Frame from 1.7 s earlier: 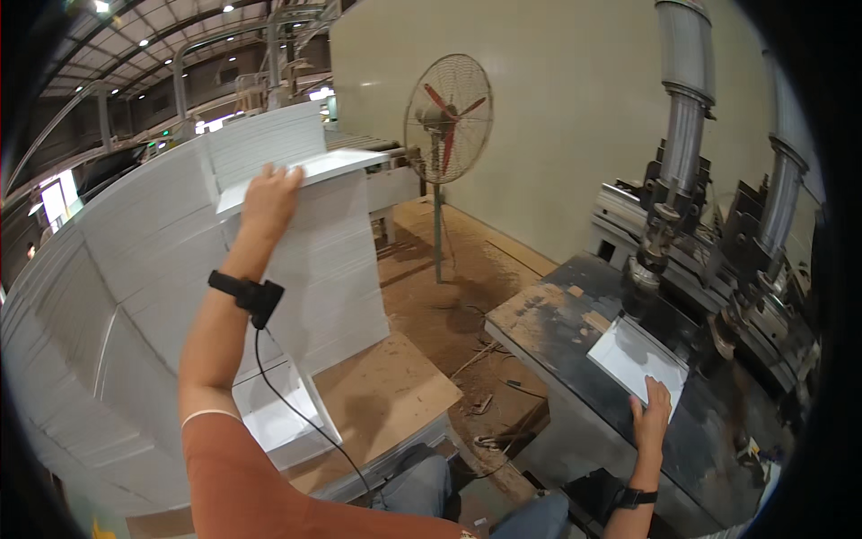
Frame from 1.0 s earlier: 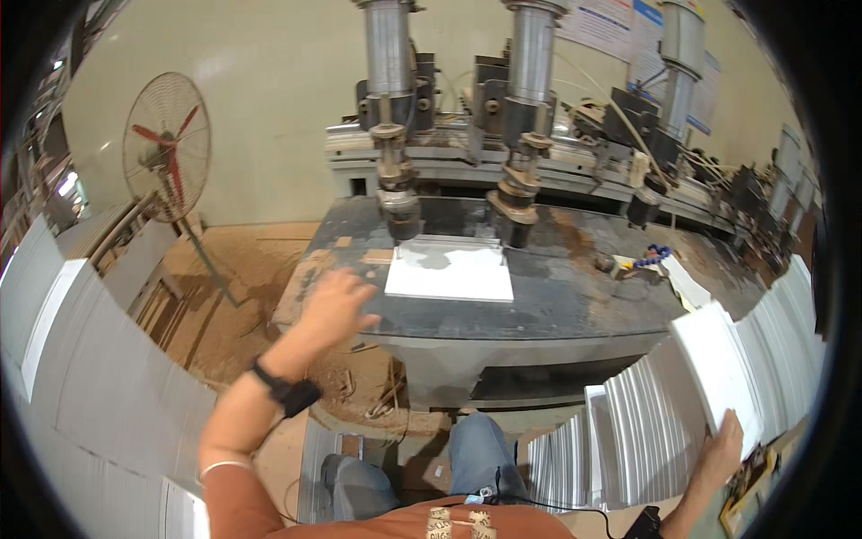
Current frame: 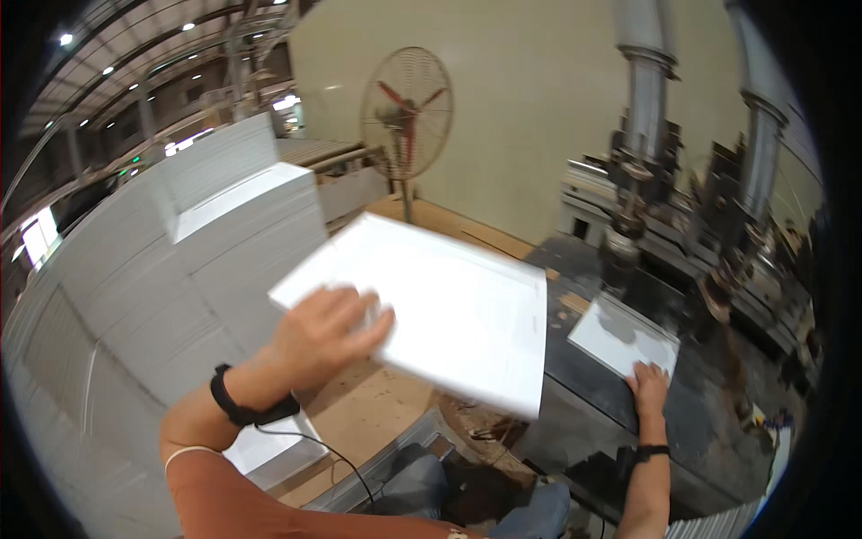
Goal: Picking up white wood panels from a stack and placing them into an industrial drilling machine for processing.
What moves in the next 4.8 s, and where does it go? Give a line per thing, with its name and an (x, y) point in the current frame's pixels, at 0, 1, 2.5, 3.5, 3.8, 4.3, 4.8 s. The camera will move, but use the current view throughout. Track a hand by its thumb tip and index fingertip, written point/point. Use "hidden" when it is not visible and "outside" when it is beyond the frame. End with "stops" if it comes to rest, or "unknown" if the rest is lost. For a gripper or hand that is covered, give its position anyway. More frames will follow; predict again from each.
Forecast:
white wood panel: (428, 307) (247, 190) hidden hidden hidden hidden hidden
white wood panel: (625, 341) (635, 349) (243, 185) (243, 186) (243, 186) hidden hidden
white wood panel: hidden hidden (623, 351) (589, 397) (491, 403) (250, 174) (234, 180)
white wood panel: hidden hidden hidden (654, 385) (634, 345) (621, 345) (633, 348)
left hand: (365, 326)/(383, 316) (518, 338)/(536, 313) (247, 197)/(230, 193) (561, 422)/(581, 407) (435, 417)/(455, 409) (241, 183)/(244, 172) (381, 222)/(377, 193)

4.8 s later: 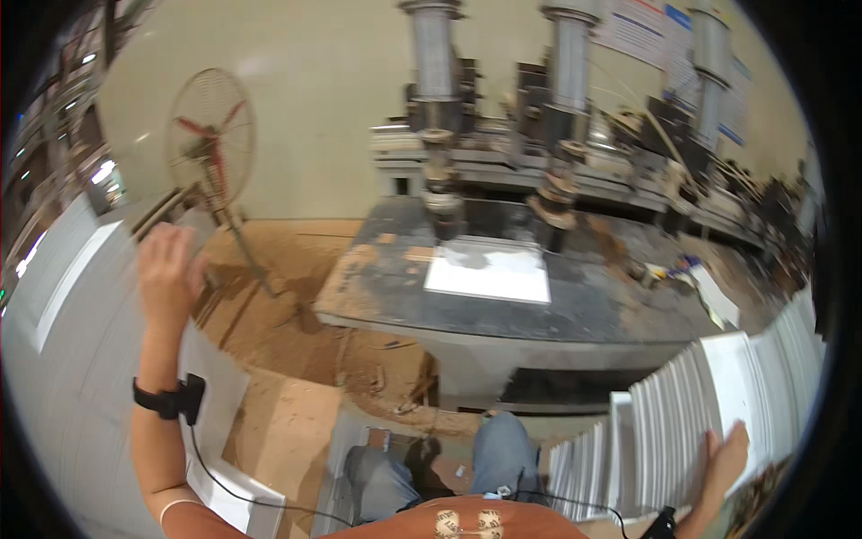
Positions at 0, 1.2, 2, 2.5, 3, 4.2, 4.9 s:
white wood panel: (488, 272) (193, 331) (89, 259) (89, 259) (89, 259) hidden hidden
white wood panel: (734, 398) (485, 269) (490, 272) (484, 270) (402, 383) (62, 273) (62, 273)
white wood panel: hidden hidden (728, 391) (611, 320) (497, 269) (484, 272) (469, 337)
white wood panel: hidden hidden hidden (728, 386) (728, 386) (728, 406) (543, 292)
left hand: (204, 263)/(190, 237) (182, 367)/(188, 342) (131, 260)/(113, 236) (502, 312)/(486, 284) (359, 400)/(369, 392) (173, 227)/(153, 204) (446, 365)/(455, 349)
right hand: (716, 433)/(741, 409) (502, 301)/(504, 281) (713, 433)/(747, 405) (645, 382)/(640, 358) (510, 309)/(516, 288) (698, 443)/(722, 415) (563, 317)/(558, 305)

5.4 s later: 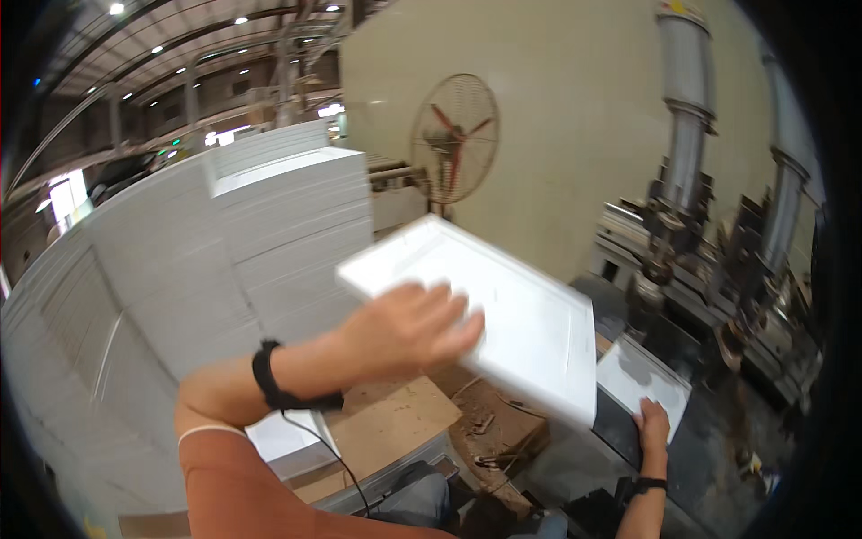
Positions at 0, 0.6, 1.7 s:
white wood panel: (485, 313) (298, 160) (290, 160)
white wood panel: (642, 384) (638, 387) (575, 450)
left hand: (444, 329)/(470, 316) (301, 169)/(279, 157) (520, 459)/(539, 455)
right hand: (633, 421)/(643, 403) outside/(722, 521) (661, 459)/(672, 438)

